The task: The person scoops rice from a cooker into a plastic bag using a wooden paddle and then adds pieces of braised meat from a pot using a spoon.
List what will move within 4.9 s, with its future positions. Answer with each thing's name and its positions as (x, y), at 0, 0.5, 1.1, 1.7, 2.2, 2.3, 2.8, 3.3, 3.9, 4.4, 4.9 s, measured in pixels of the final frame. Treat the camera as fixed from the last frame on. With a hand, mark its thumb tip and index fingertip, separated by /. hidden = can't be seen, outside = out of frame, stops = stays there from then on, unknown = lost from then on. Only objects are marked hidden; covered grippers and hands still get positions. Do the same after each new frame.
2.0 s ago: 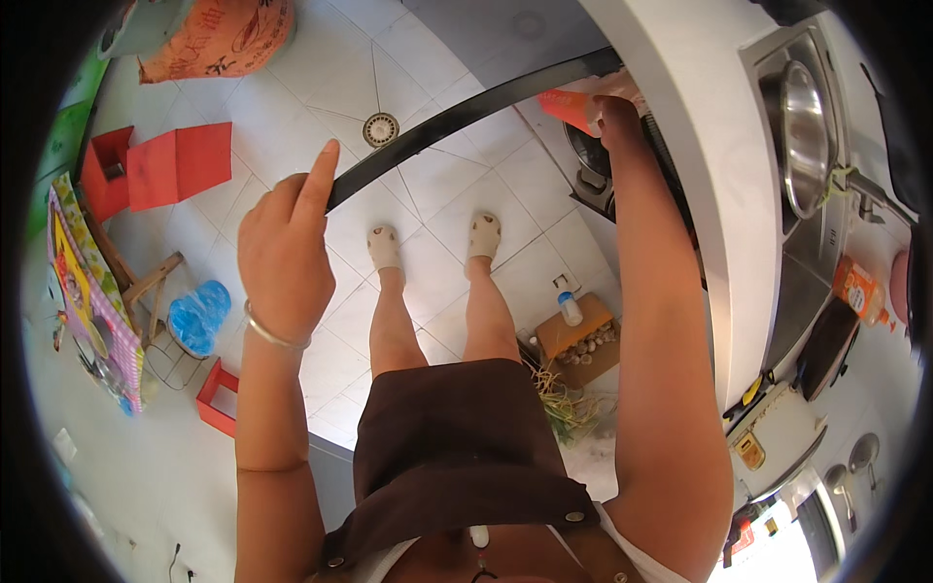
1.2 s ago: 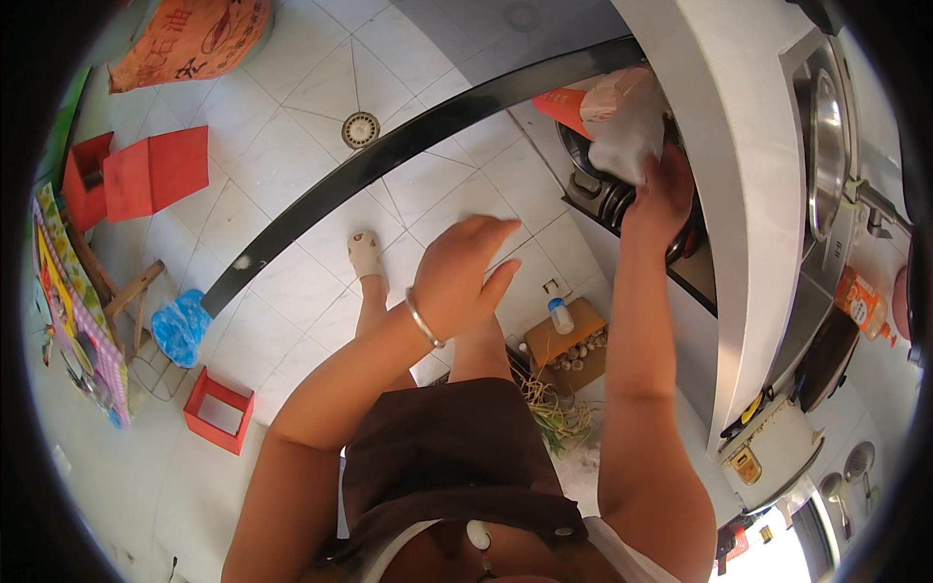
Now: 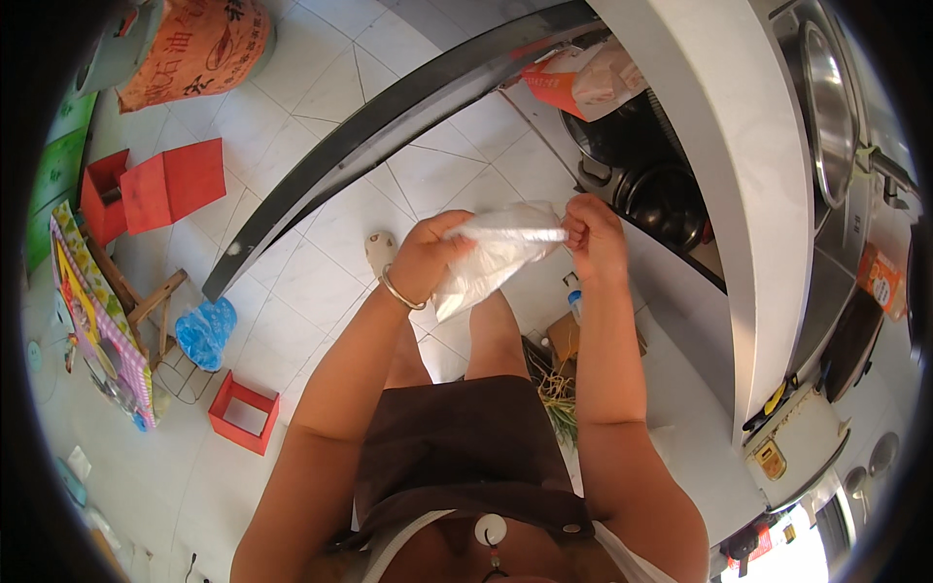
stack of clear plastic bags: (496, 251) (438, 205) (460, 210) (472, 194) (484, 194) (485, 196) (485, 205) (510, 186) (525, 175) (548, 159) (559, 160)
clear plastic bag: hidden hidden hidden hidden hidden hidden hidden (491, 270) (500, 239) (497, 265) (499, 260)
left hand: (471, 238)/(479, 223) (398, 230)/(427, 223) (445, 231)/(446, 206) (447, 211)/(469, 197) (442, 210)/(416, 172) (448, 210)/(404, 156) (431, 198)/(426, 195) (474, 242)/(465, 238) (485, 242)/(483, 223) (475, 255)/(472, 235) (465, 270)/(469, 243)
right hand: (573, 205)/(575, 209) (538, 213)/(533, 210) (611, 119)/(613, 108) (489, 194)/(507, 162) (545, 188)/(535, 176) (544, 190)/(532, 181) (526, 212)/(518, 200) (544, 197)/(536, 183) (551, 179)/(541, 165) (599, 165)/(586, 151) (619, 174)/(603, 158)

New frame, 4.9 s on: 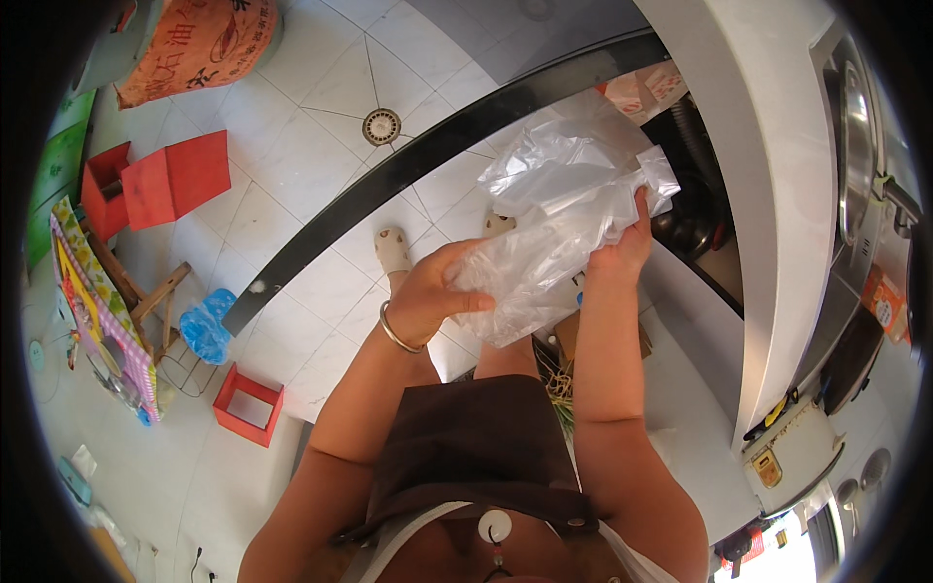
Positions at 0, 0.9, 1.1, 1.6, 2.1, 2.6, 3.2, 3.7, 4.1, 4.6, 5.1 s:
dark grey cabinet door: (420, 154) (420, 154) (420, 154) (420, 154) (453, 192) (670, 264) (616, 178) stops
dark grey cabinet door: (518, 29) (518, 29) (518, 29) (518, 29) (518, 29) (518, 29) (518, 29) (518, 29) (518, 29) (518, 29) outside
stack of clear plastic bags: (580, 168) (633, 132) (617, 105) (643, 111) (638, 108) hidden hidden hidden hidden hidden hidden
clear plastic bag: (522, 274) (437, 344) (437, 344) (419, 346) (370, 295) (396, 343) (440, 414) (235, 342) (154, 311) (108, 142) (144, 101)
left hand: (491, 287)/(494, 258) (408, 291)/(419, 281) (409, 299)/(421, 289) (371, 300)/(382, 290) (352, 294)/(332, 251) (470, 381)/(480, 338) (436, 402)/(421, 353) (225, 344)/(215, 305) (115, 272)/(118, 247) (104, 110)/(117, 91) (154, 51)/(174, 39)
right hand: (643, 190)/(627, 171) (685, 141)/(704, 137) (644, 75)/(659, 72) (646, 39)/(655, 32) (562, 218)/(561, 202) (639, 294)/(631, 276) (644, 235)/(635, 225) (509, 23)/(490, 10) outside outside outside

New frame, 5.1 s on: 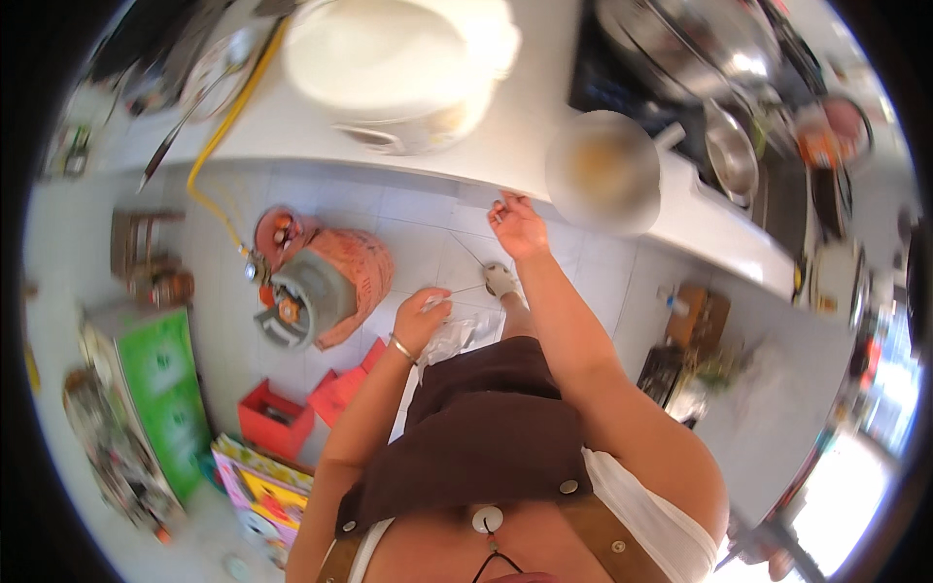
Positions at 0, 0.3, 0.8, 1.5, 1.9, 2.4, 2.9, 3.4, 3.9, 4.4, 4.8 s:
dark grey cabinet door: (532, 211) (554, 268) (609, 291) (599, 290) (597, 287) (607, 289) (537, 263) (550, 209) (524, 202) stops
clear plastic bag: (459, 332) (428, 355) (479, 291) (518, 160) (533, 155) (494, 232) (366, 336) (348, 380) (448, 365) (556, 342) (545, 334)
pale green bowl: hidden hidden hidden hidden hidden (518, 182) (405, 286) (383, 326) (492, 297) (630, 323) (700, 257)
left hand: (447, 307)/(446, 297) (430, 326)/(433, 321) (493, 265)/(497, 267) (540, 120)/(538, 117) (556, 120)/(555, 116) (504, 192)/(501, 200) (368, 297)/(357, 300) (349, 341)/(343, 346) (464, 286)/(444, 288) (585, 331)/(568, 332) (547, 308)/(538, 300)
right hand: (513, 202)/(513, 195) (549, 302)/(537, 309) (613, 363)/(625, 354) (608, 366)/(635, 353) (611, 362)/(635, 353) (612, 361)/(633, 350) (554, 294)/(517, 293) (539, 193)/(517, 166) (542, 312)/(523, 313) (645, 339)/(634, 345) (714, 289)/(705, 291)

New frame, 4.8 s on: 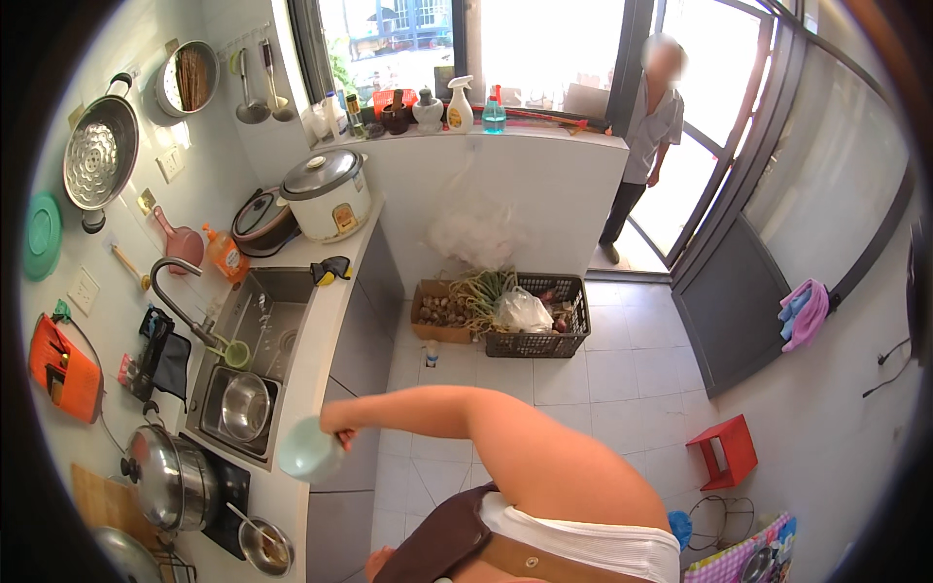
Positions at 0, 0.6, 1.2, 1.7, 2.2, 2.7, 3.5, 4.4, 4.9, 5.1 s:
clear plastic bag: (395, 570) (387, 580) hidden (301, 495) (315, 456) (304, 476) (307, 436) (322, 483) (321, 461) (322, 445)
pale green bowl: (312, 450) (306, 447) (283, 433) (271, 451) stops
left hand: (393, 552)/(389, 556) (368, 570)/(378, 574) unknown
right hand: (330, 434)/(334, 443) (328, 434)/(332, 435) (293, 420)/(303, 428) (312, 452)/(319, 463) (317, 426)/(316, 430) (311, 433)/(305, 433) (322, 400)/(309, 399) (347, 444)/(348, 467) (348, 435)/(352, 438) (353, 413)/(356, 417)

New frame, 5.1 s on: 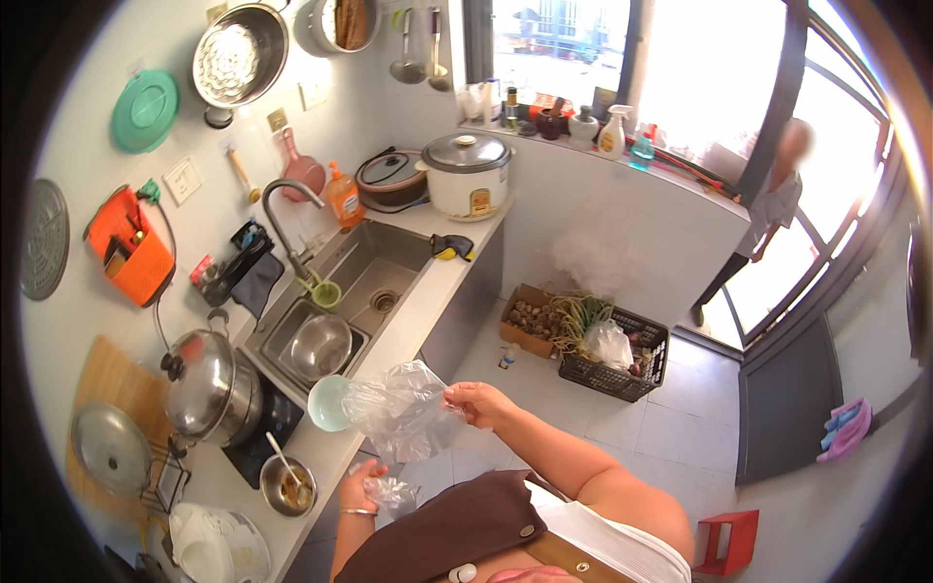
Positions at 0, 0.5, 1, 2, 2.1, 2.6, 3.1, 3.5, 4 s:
clear plastic bag: (404, 412) (462, 345) (432, 412) (429, 445) (424, 446) (421, 457) (415, 437) (424, 441) (421, 455)
left hand: (369, 463)/(373, 462) (410, 501)/(410, 497) (404, 487)/(407, 472) (423, 455)/(411, 456) (426, 457)/(411, 459) (427, 463)/(414, 460) (367, 463)/(361, 462) (381, 466)/(361, 447) (394, 455)/(394, 451)
right hand: (448, 391)/(448, 396) (499, 338)/(499, 342) (451, 396)/(453, 399) (416, 443)/(422, 451) (417, 444)/(424, 452) (414, 456)/(430, 461) (455, 388)/(453, 400) (440, 409)/(448, 410) (425, 431)/(426, 429)

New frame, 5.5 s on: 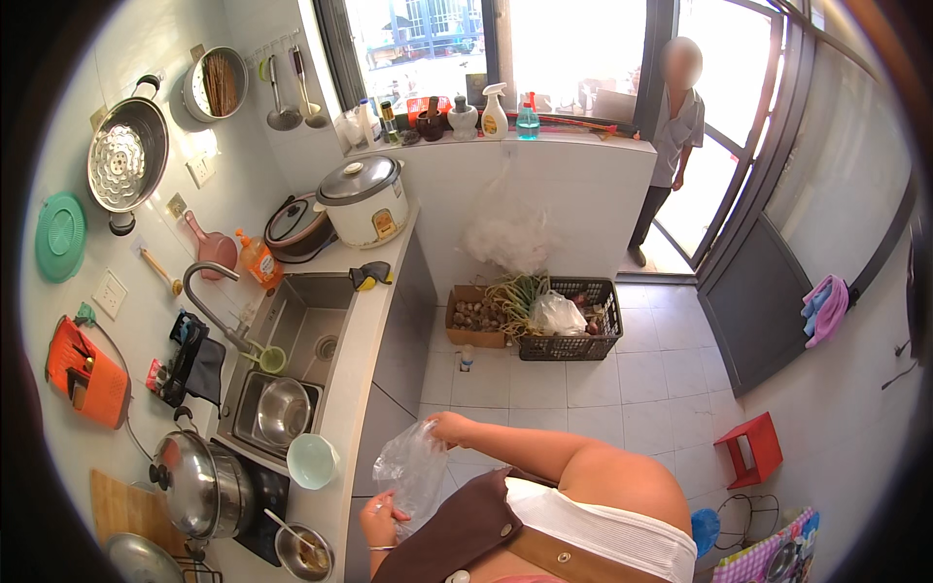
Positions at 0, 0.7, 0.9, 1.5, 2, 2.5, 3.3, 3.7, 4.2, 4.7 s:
clear plastic bag: (411, 469) (406, 456) (397, 461) (330, 461) (295, 488) (295, 469) (312, 467) (304, 455) (319, 451) (311, 460)
left hand: (388, 497)/(393, 491) (385, 496)/(386, 485) (364, 495)/(371, 484) (297, 505)/(303, 496) (253, 506)/(275, 503) (253, 482)/(275, 488) (266, 475)/(272, 485) (318, 478)/(307, 470) (305, 481)/(284, 460) (305, 490)/(286, 468)
right hand: (429, 435)/(419, 431) (435, 422)/(419, 409) (422, 422)/(409, 410) (358, 420)/(351, 426) (308, 460)/(314, 460) (311, 451)/(316, 445) (323, 438)/(326, 425) (310, 427)/(291, 408) (333, 475)/(337, 469) (306, 430)/(297, 427)

